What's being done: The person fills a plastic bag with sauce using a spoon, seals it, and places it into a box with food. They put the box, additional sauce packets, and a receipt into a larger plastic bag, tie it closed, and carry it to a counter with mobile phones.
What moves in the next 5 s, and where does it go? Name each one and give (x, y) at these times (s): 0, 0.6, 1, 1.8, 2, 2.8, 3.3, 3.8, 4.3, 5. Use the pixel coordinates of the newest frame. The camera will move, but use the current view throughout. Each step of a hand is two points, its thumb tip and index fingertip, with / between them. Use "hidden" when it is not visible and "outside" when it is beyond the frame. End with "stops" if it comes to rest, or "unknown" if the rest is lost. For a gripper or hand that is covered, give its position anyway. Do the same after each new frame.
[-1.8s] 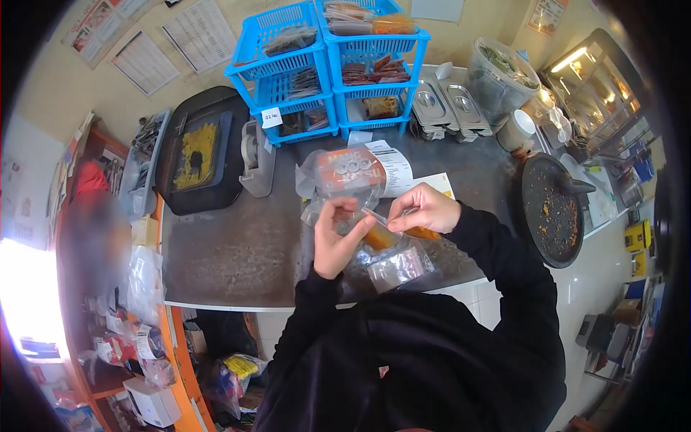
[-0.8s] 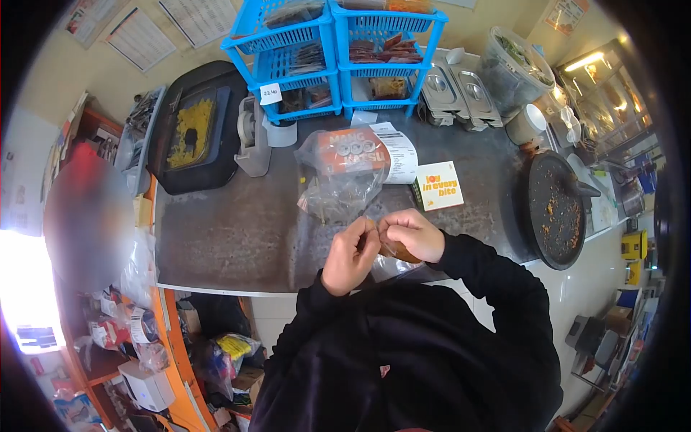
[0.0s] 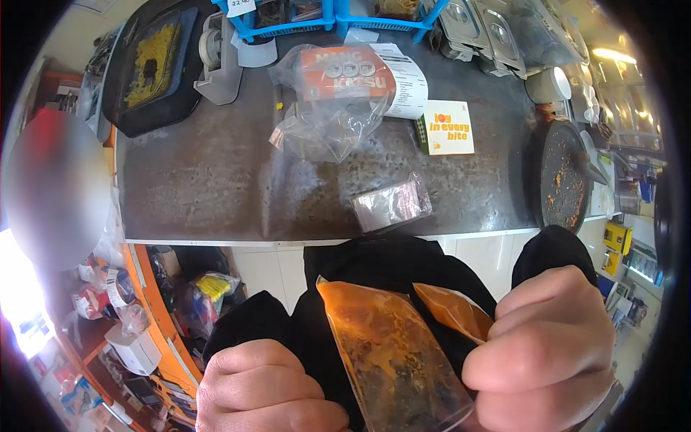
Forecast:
zip packet of orange sauce: (391, 354) (420, 270) (376, 207) (392, 178) (394, 176) outside hidden hidden hidden hidden
second zip packet of orange sauce: (453, 311) hidden hidden (469, 139) hidden hidden hidden hidden hidden hidden
small white and yellow food box: (447, 127) (447, 127) (447, 127) (447, 127) (447, 127) (447, 127) (447, 127) (445, 121) (333, 57) (346, 67)
large clear plastic bag: (326, 110) (326, 110) (326, 110) (326, 110) (326, 110) (326, 110) (293, 73) (358, 57) outside (363, 45)
left hand: (371, 421)/(363, 423) (372, 253)/(375, 234) (344, 192)/(338, 182) (363, 170)/(366, 164) (365, 131)/(372, 124) (211, 62)/(201, 49) (310, 140)/(284, 105) (304, 142)/(305, 133) (287, 112)/(272, 46) (277, 53)/(276, 5)
right hand: (437, 419)/(473, 387) (452, 278)/(471, 261) (445, 202)/(457, 200) (403, 143)/(402, 110) (330, 93)/(329, 61) outside outside (449, 138)/(453, 95) (391, 118)/(325, 54) (366, 91)/(368, 55)

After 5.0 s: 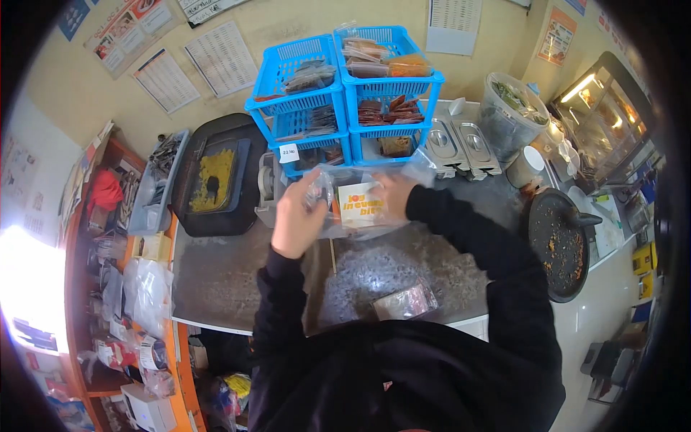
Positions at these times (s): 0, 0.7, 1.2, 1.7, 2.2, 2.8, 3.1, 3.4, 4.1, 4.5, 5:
small white and yellow food box: (361, 205) (376, 218) (382, 218) (291, 277) (290, 272) (247, 280) (210, 283) hidden hidden hidden (190, 293)
orange katsu food box: (337, 207) (337, 207) (373, 226) (307, 277) (291, 303) (250, 300) (233, 298) (191, 297) (181, 295) (190, 295) (199, 308)
large clear plastic bag: (362, 200) (378, 216) (363, 222) (276, 281) (258, 296) (212, 301) (178, 303) (165, 292) (185, 288) (182, 294) (155, 293)
printed paper receipt: (368, 204) (368, 204) (434, 206) (291, 230) (300, 287) (286, 301) (247, 283) (212, 282) (189, 275) (198, 280) (189, 287)
pack of small zip bags: (405, 302) (405, 302) (405, 302) (394, 309) (385, 321) (417, 257) (403, 248) stops
left hand: (319, 203)/(318, 173) (362, 213)/(337, 153) (362, 197)/(375, 190) (259, 252)/(277, 261) (265, 267)/(280, 275) (216, 269)/(236, 280) (189, 273)/(197, 273) (201, 283)/(196, 273) (198, 285)/(194, 279) (198, 279)/(206, 280) (184, 275)/(190, 273)
right hand: (375, 220)/(375, 194) (375, 180)/(368, 171) (354, 274)/(348, 264) (388, 292)/(389, 271) (320, 304)/(312, 289) (393, 283)/(377, 269) (307, 287)/(289, 270) (148, 252)/(153, 251) (143, 240)/(146, 239) (134, 229)/(136, 227) (191, 266)/(186, 263)

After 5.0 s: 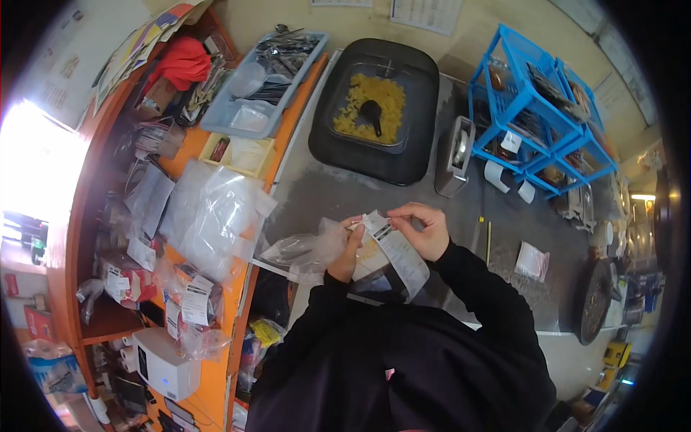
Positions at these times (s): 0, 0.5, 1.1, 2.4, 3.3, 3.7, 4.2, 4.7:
small white and yellow food box: (369, 255) (372, 260) hidden (348, 234) stops
large clear plastic bag: (333, 252) (334, 254) (356, 222) (323, 258) (320, 262) stops
printed paper receipt: (398, 254) (395, 256) (395, 254) (401, 234) stops
left hand: (361, 226)/(360, 223) (365, 228)/(365, 228) (360, 239)/(356, 238) (340, 249)/(330, 238) (343, 246)/(339, 243) (341, 248)/(337, 247) (343, 248)/(337, 248) (347, 247)/(340, 245)
right hand: (397, 222)/(390, 215) (393, 229)/(392, 227) (347, 284)/(350, 279) (362, 259)/(363, 254) (357, 250)/(354, 246) stops

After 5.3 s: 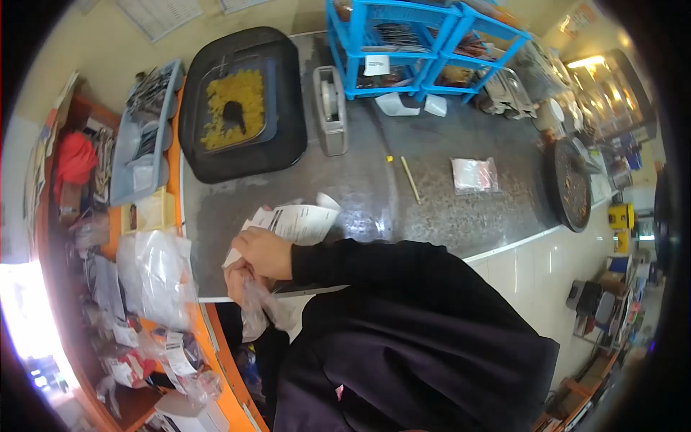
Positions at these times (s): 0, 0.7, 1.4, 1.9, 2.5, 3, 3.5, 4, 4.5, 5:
orange katsu food box: hidden (275, 268) (275, 268) (275, 268) (275, 268) (275, 268) (273, 265) (271, 267) (261, 271) (258, 274)
large clear plastic bag: (259, 286) (254, 276) (254, 276) (254, 276) (254, 276) (254, 276) (249, 271) (242, 263) stops
printed paper receipt: (299, 222) (296, 238) (304, 245) (304, 249) (300, 240) (301, 237) (286, 236) (293, 230) (258, 217) (272, 220)
yellow pen: (410, 178) (410, 178) (410, 178) (407, 169) (350, 254) (354, 186) (378, 160) stops
left hand: (254, 260)/(249, 267) (320, 282)/(300, 276) (321, 281)/(282, 269) (333, 278)/(305, 264) (327, 269)/(327, 258) (305, 288)/(293, 285) (273, 275)/(242, 246) (243, 261)/(235, 251) (230, 247)/(231, 241) (236, 254)/(233, 247)
right hand: (246, 258)/(244, 248) (319, 237)/(314, 225) (349, 259)/(345, 248) (408, 182)/(410, 180) (334, 265)/(337, 260) (355, 198)/(359, 185) (293, 241)/(291, 231) (311, 231)/(312, 225) (276, 264)/(269, 255) (277, 265)/(273, 262)

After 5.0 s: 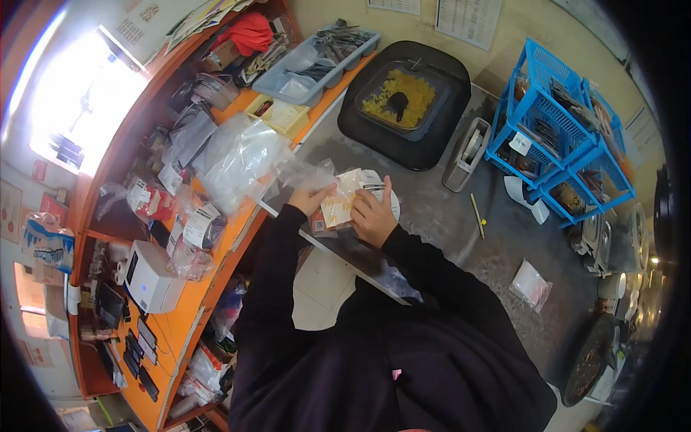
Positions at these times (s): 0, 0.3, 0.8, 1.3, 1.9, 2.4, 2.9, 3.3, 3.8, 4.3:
small white and yellow food box: (342, 199) (341, 199) (339, 197) (333, 190) (219, 276) (187, 310) (181, 262) (189, 232) stops
orange katsu food box: (330, 219) (328, 219) (328, 222) hidden hidden hidden hidden (202, 241) (193, 254) (193, 254)
large clear plastic bag: (327, 195) (326, 195) (325, 191) (320, 186) (205, 276) (185, 318) (175, 269) (188, 237) (194, 240) (194, 240)
printed paper receipt: (377, 190) (376, 190) (383, 200) (366, 185) (228, 279) (189, 297) (178, 255) (189, 214) hidden hidden
bagged orange order with label: (201, 225) (201, 225) (201, 225) (201, 225) (201, 225) (193, 222) (179, 207) stops
left hand: (331, 189)/(331, 185) (331, 185)/(327, 188) (332, 188)/(332, 182) (315, 151)/(323, 162) (172, 265)/(181, 272) (154, 319)/(162, 319) (143, 267)/(148, 266) (173, 246)/(160, 251) (240, 290)/(258, 280) (245, 382)/(254, 370)
right hand: (357, 219)/(357, 213) (356, 220)/(355, 214) (359, 225)/(359, 216) (348, 223)/(356, 204) (270, 239)/(265, 225) (198, 263)/(200, 238) (210, 229)/(208, 224) (255, 239)/(253, 234) (256, 331)/(227, 323) (280, 350)/(260, 351)

